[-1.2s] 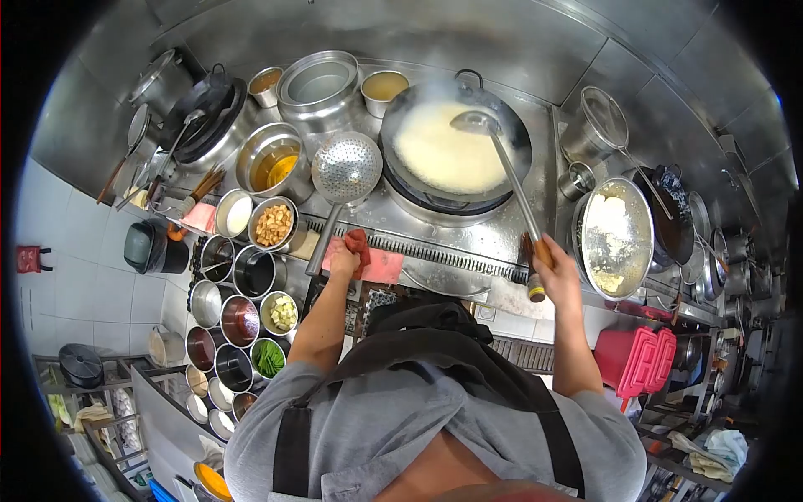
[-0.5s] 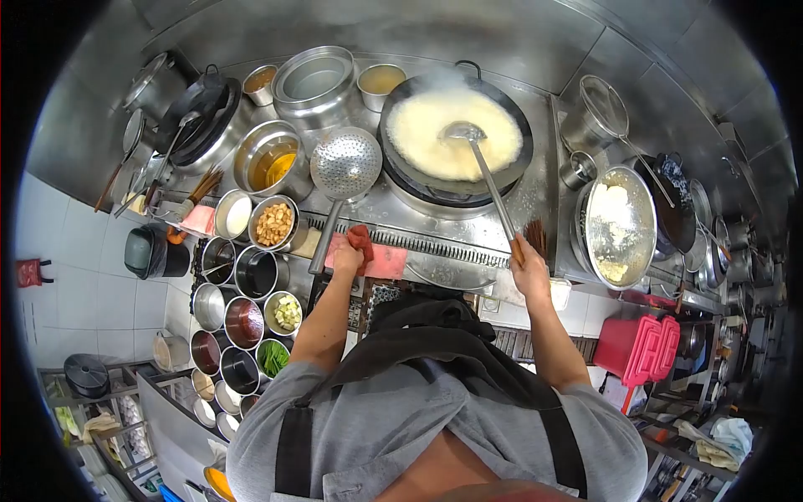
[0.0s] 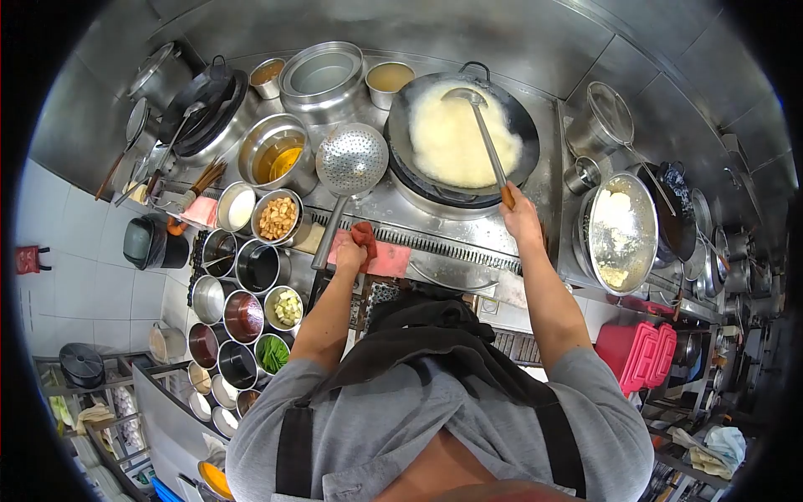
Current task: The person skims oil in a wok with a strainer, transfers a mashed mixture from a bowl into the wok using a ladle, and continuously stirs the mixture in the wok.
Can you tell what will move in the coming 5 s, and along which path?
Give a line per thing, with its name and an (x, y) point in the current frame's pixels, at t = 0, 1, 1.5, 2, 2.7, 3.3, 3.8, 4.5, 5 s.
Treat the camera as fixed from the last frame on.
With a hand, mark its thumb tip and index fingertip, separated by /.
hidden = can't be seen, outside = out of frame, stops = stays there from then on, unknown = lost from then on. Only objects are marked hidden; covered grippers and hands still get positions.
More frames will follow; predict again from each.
long metal ladle with wooden handle: (487, 139) (491, 215) (494, 192) (486, 156) (520, 192) (494, 185) (487, 147) (516, 224) (503, 178)
right hand: (503, 206)/(511, 183) (522, 301)/(527, 275) (514, 269)/(521, 245) (501, 225)/(506, 200) (548, 289)/(554, 267) (514, 260)/(521, 237) (502, 209)/(507, 186) (547, 316)/(554, 293) (523, 250)/(527, 228)

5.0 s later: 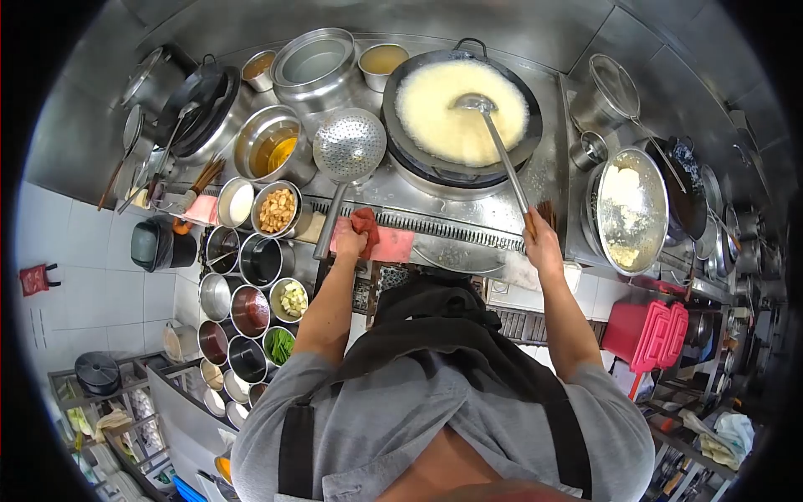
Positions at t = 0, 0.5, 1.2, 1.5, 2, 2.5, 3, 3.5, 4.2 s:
long metal ladle with wooden handle: (504, 156) (504, 115) (509, 193) (491, 164) (482, 117) (467, 144) (499, 197) (512, 162) (488, 117)
right hand: (528, 230)/(532, 207) (522, 176)/(529, 156) (546, 282)/(551, 256) (517, 237)/(522, 213) (502, 183)/(508, 159) (500, 221)/(504, 192) (534, 292)/(540, 262) (538, 243)/(542, 218) (503, 186)/(511, 164)

